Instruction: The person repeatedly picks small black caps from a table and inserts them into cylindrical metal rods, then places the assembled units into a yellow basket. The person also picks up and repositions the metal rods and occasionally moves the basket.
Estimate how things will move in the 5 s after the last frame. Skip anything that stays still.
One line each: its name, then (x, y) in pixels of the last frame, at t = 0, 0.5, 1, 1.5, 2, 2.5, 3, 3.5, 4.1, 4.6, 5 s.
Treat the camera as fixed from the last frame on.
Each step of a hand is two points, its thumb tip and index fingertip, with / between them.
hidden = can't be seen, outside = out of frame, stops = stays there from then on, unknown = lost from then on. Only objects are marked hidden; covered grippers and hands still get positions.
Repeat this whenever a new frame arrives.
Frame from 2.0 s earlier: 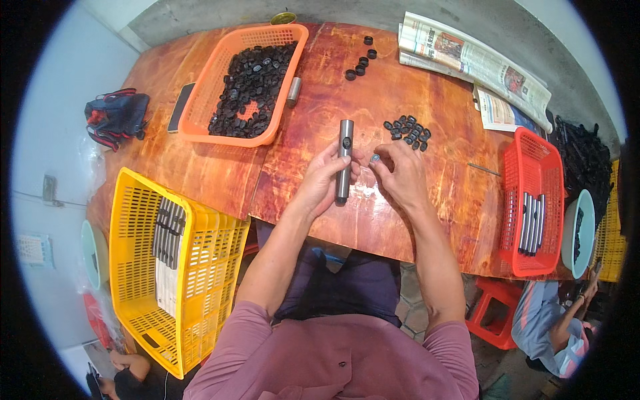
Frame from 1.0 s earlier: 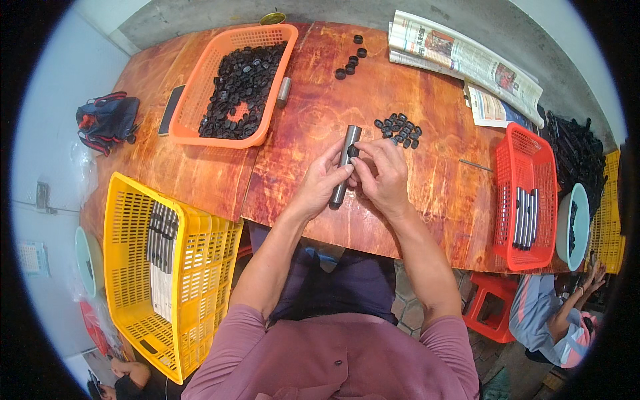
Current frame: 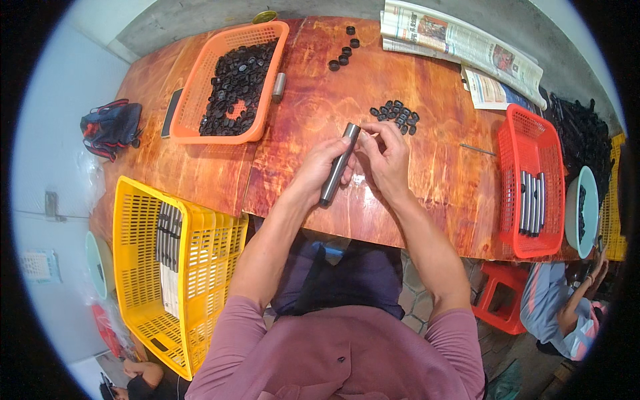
gray metal cylindrical rod: (340, 164) (348, 168) (352, 171) (348, 162) (363, 165) (361, 174) (361, 173) (365, 174) (365, 173) (360, 161) (334, 215)
left hand: (345, 136)/(356, 148) (355, 152)/(361, 153) (357, 158)/(364, 157) (357, 162)/(352, 150) (364, 175)/(363, 157) (367, 185)/(368, 165) (365, 183)/(368, 167) (365, 189)/(367, 168) (364, 188)/(366, 169) (370, 170)/(364, 153) (353, 209)/(351, 200)
right hand: (364, 135)/(364, 129) (366, 136)/(361, 128) (370, 139)/(368, 131) (374, 141)/(370, 133) (389, 163)/(386, 152) (391, 179)/(392, 168) (385, 148)/(387, 147) (380, 140)/(385, 140) (378, 143)/(385, 142) (403, 119)/(400, 128) (419, 109)/(415, 116)

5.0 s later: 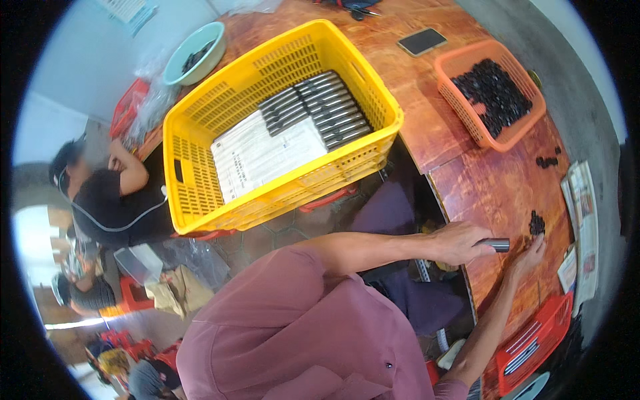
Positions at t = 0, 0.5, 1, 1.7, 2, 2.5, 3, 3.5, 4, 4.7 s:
gray metal cylindrical rod: (482, 245) (327, 106) (286, 127) (292, 126) hidden hidden hidden (290, 130) hidden hidden
left hand: (490, 253)/(485, 244) (329, 106)/(312, 69) (284, 133)/(275, 125) (287, 139)/(285, 128) (308, 130)/(299, 112) (310, 115)/(294, 103) (309, 115)/(292, 102) (278, 67)/(268, 60) (496, 91)/(505, 77) (496, 215)/(504, 201)
right hand: (541, 235)/(533, 235) (536, 234)/(528, 240) (533, 235)/(527, 241) (531, 235)/(527, 242) (530, 235)/(526, 242) (531, 238)/(526, 246) (530, 236)/(527, 243) (528, 234)/(523, 242) (517, 231)/(520, 230) (531, 336)/(535, 334)

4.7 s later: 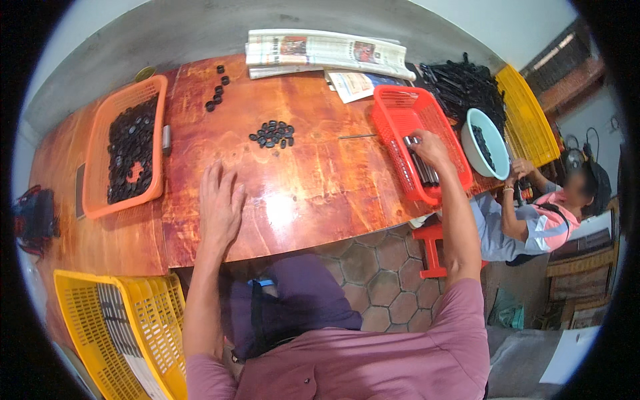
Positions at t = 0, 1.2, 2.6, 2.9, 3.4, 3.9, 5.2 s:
gray metal cylindrical rod: (418, 161) (385, 121) (238, 175) (238, 178) (238, 177) (231, 175) (244, 177)
left hand: (240, 189)/(231, 172) (243, 184)/(240, 168) (242, 176)/(238, 157) (245, 179)/(237, 156) (245, 178)/(238, 156) (237, 177)/(233, 161) (234, 169)/(244, 158)
right hand: (414, 142)/(414, 136) (411, 96)/(406, 84) (273, 166)/(272, 158) (274, 170)/(275, 160) (278, 167)/(269, 157) (318, 352)/(228, 390) (280, 168)/(283, 158)

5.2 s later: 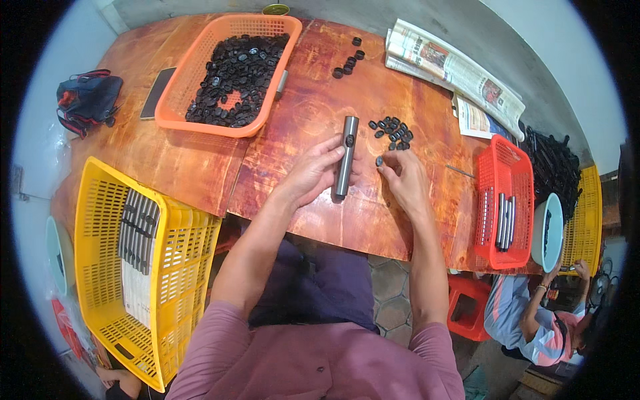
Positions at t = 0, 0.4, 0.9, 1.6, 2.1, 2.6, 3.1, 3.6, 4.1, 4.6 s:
gray metal cylindrical rod: (346, 158) (345, 158) (344, 157) (349, 162) (348, 164) (335, 167) (329, 169) (338, 179) (339, 178) (334, 167)
small black oval cap: (379, 161) (372, 160) (367, 161) (354, 145) (353, 147) hidden hidden hidden hidden hidden
left hand: (341, 146)/(353, 139) (341, 147)/(352, 140) (341, 145)/(352, 137) (347, 149)/(357, 135) (345, 147)/(358, 138) (338, 140)/(352, 145) (330, 139)/(345, 149) (354, 158)/(359, 165) (349, 168)/(351, 169) (339, 172)/(337, 155)
right hand: (382, 166)/(387, 157) (378, 167)/(381, 152) (367, 168)/(373, 155) (360, 152)/(362, 140) (356, 157)/(358, 143) (348, 162)/(347, 144) (370, 148)/(373, 133) (361, 149)/(359, 142) (365, 148)/(364, 133) (362, 150)/(358, 144)

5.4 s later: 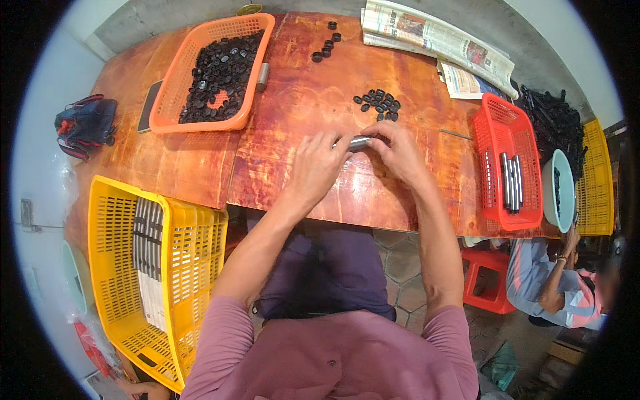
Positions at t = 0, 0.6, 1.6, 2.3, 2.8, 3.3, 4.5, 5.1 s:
gray metal cylindrical rod: (345, 146) (345, 153) (343, 156) (338, 159) (337, 160) (322, 146) (319, 162) (320, 164)
left hand: (347, 156)/(349, 137) (345, 165)/(346, 144) (346, 165)/(344, 146) (342, 169)/(343, 148) (341, 168)/(341, 151) (331, 151)/(320, 140) (311, 148)/(326, 143) (312, 147)/(327, 141)
right hand: (371, 140)/(366, 133) (371, 153)/(371, 145) (352, 118)/(358, 116) (354, 121)/(360, 119) (354, 126)/(359, 122) (360, 113)/(367, 111) (365, 147)/(363, 134) (358, 152)/(358, 142)

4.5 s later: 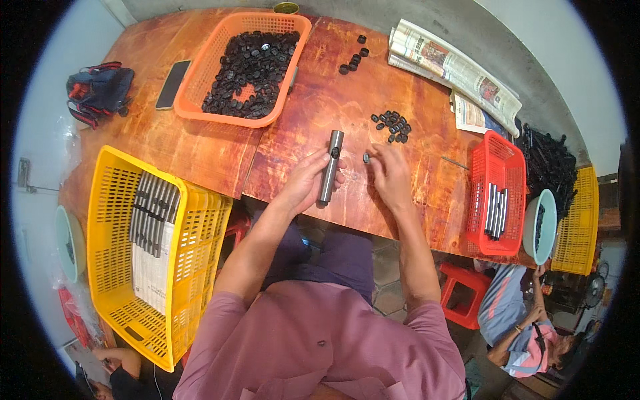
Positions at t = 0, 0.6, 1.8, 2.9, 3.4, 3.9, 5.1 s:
gray metal cylindrical rod: (331, 168) (332, 170) (337, 203) (354, 156) (355, 163) (357, 166) (352, 163)
left hand: (326, 154)/(339, 151) (327, 154)/(341, 150) (348, 177)/(353, 195) (356, 166)/(357, 152) stops
right hand: (373, 161)/(374, 149) (366, 164)/(367, 154) (354, 170)/(353, 165) (378, 150)/(375, 144) (378, 166)/(379, 158) (378, 164)/(380, 159) (367, 128)/(374, 126)

